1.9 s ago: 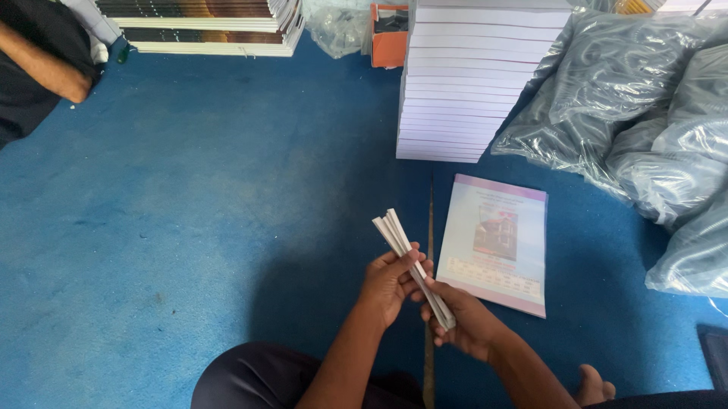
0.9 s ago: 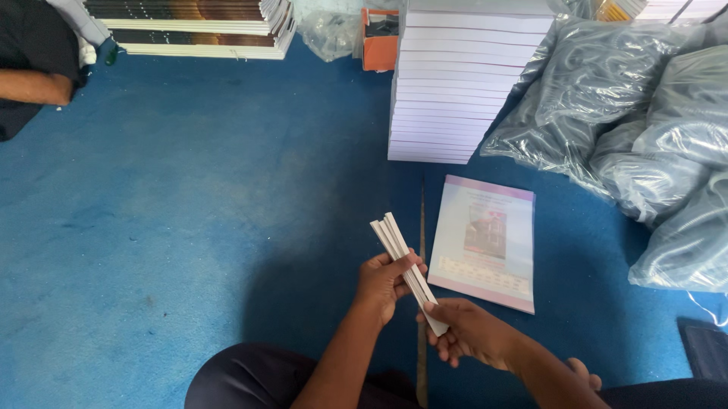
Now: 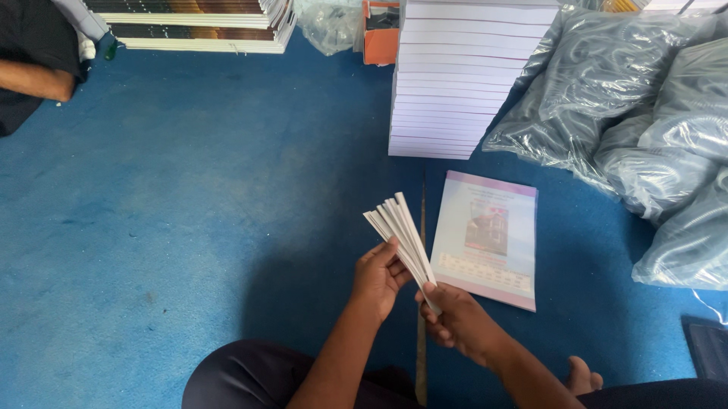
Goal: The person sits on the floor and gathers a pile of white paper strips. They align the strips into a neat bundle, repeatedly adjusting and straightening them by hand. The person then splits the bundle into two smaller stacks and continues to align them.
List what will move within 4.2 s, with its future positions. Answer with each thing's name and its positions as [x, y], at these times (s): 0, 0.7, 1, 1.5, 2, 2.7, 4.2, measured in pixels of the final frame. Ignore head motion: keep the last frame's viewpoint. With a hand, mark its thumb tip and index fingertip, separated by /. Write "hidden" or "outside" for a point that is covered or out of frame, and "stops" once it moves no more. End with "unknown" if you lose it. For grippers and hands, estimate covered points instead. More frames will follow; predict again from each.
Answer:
bundle of white paper strips: [409, 252] [417, 249] [419, 247] [413, 257] [428, 275] [413, 269] [411, 268]
left hand: [394, 237]/[406, 239] [415, 242]/[426, 243] [428, 257]/[436, 254] [425, 268]/[426, 260] [437, 286]/[440, 282] [425, 278]/[426, 276] [422, 271]/[424, 274]
right hand: [431, 282]/[419, 303] [436, 276]/[427, 298] [433, 278]/[420, 298] [434, 279]/[436, 300] [444, 277]/[444, 282] [467, 268]/[469, 266] [460, 264]/[459, 267]

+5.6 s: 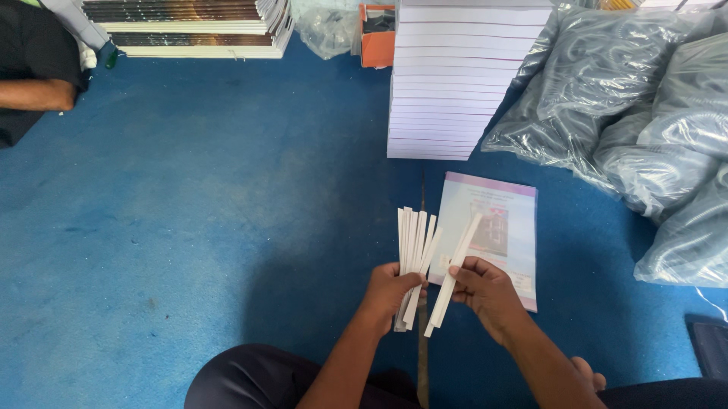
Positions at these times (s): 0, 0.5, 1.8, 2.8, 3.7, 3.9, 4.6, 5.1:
bundle of white paper strips: [452, 273] [448, 276] [450, 278] [449, 280] [479, 278] stops
left hand: [423, 277]/[424, 275] [434, 280]/[428, 274] [438, 282]/[437, 281] [432, 281]/[434, 278] [426, 274]/[430, 276] [426, 275]/[429, 277] [431, 286]/[430, 283] [435, 281]/[433, 283]
right hand: [453, 267]/[447, 269] [446, 268]/[439, 266] [452, 265]/[443, 265] [450, 268]/[443, 270] [477, 266]/[470, 261] [476, 270]/[471, 266] [448, 265]/[449, 267] [456, 259]/[455, 271]

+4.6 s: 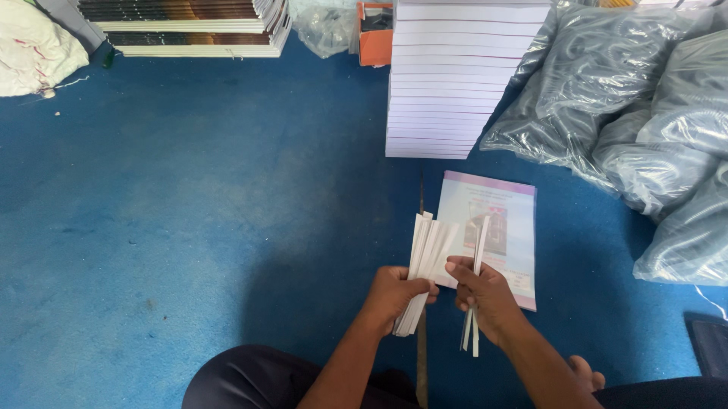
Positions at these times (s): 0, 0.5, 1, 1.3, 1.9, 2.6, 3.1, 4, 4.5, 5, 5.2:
left hand: [432, 286]/[431, 283] [435, 281]/[433, 282] [421, 270]/[424, 272] [429, 277]/[428, 277] [443, 289]/[439, 286] [419, 267]/[422, 269] [429, 279]/[429, 279] [419, 269]/[423, 272] [431, 277]/[432, 278] [437, 281]/[436, 281] [424, 268]/[429, 274]
right hand: [448, 265]/[449, 267] [456, 259]/[455, 271] [475, 267]/[466, 262] [468, 267]/[462, 265] [440, 269]/[449, 281] [475, 256]/[466, 258] [464, 263]/[455, 262] [477, 261]/[469, 258] [455, 257]/[465, 269] [448, 262]/[452, 270] [471, 255]/[470, 266]

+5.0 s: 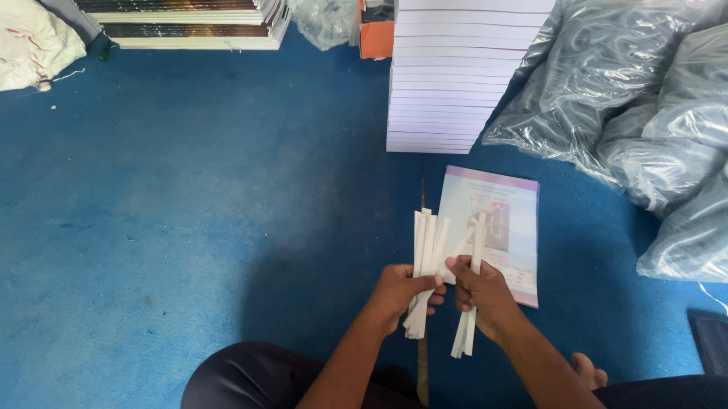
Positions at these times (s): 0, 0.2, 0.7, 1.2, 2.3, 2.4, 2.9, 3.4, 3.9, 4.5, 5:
left hand: [439, 278]/[439, 279] [427, 265]/[431, 271] [429, 271]/[430, 272] [443, 285]/[441, 283] [433, 273]/[434, 274] [437, 278]/[437, 278] [435, 273]/[438, 276] [429, 270]/[431, 272] [439, 278]/[437, 280] [425, 265]/[434, 268] [428, 268]/[432, 270]
right hand: [451, 259]/[455, 267] [474, 252]/[473, 264] [477, 256]/[470, 257] [447, 263]/[455, 268] [473, 258]/[458, 259] [466, 258]/[454, 260] [455, 259]/[460, 266] [474, 255]/[467, 266] [456, 255]/[465, 270] [468, 256]/[462, 267] [473, 259]/[468, 261]

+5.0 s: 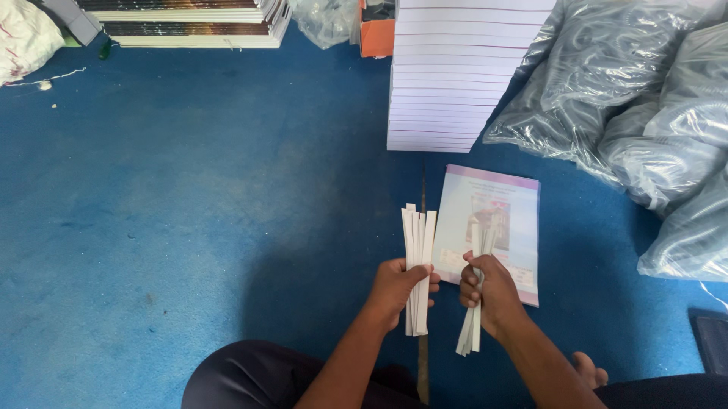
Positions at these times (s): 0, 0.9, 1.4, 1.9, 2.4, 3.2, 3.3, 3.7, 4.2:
left hand: [428, 266]/[431, 269] [437, 269]/[437, 274] [416, 261]/[419, 263] [441, 276]/[438, 278] [431, 268]/[435, 273] [438, 276]/[436, 278] [439, 278]/[436, 278] [439, 272]/[437, 275] [420, 266]/[427, 266]
right hand: [473, 258]/[468, 259] [449, 263]/[455, 269] [479, 260]/[470, 262] [452, 261]/[459, 272] [466, 260]/[461, 273] [449, 262]/[450, 265] [445, 261]/[450, 268] [453, 258]/[459, 267] [480, 257]/[477, 258]

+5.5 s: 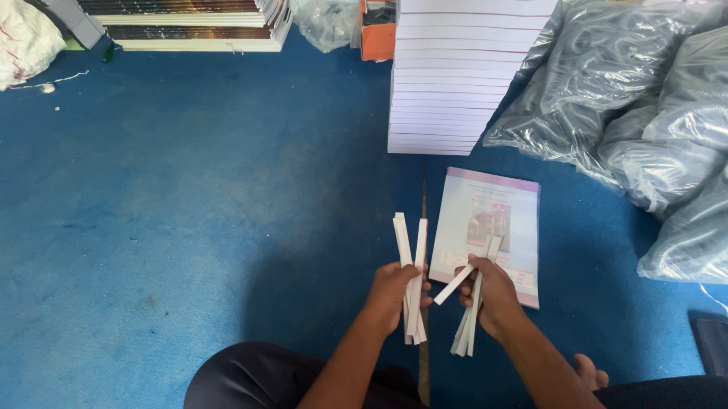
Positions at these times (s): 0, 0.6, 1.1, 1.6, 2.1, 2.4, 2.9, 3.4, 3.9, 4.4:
bundle of white paper strips: [412, 279] [424, 284] [406, 279] [412, 279] [421, 284] [425, 287] [419, 283] stops
bundle of white paper strips: [475, 292] [473, 298] [472, 289] [472, 295] [461, 296] [460, 296] [468, 291] stops
left hand: [421, 265]/[426, 270] [440, 278]/[440, 282] [408, 266]/[418, 263] [421, 267]/[428, 269] [437, 277]/[438, 278] [441, 280]/[442, 281] [429, 276]/[433, 274] [441, 280]/[439, 280] [421, 272]/[429, 269] [427, 271]/[430, 272]
right hand: [473, 255]/[468, 268] [444, 263]/[451, 280] [468, 260]/[465, 270] [468, 259]/[467, 268] [450, 259]/[444, 270] [439, 267]/[439, 277] [469, 258]/[459, 264] [441, 263]/[450, 281] [462, 252]/[462, 271] [453, 258]/[453, 273]

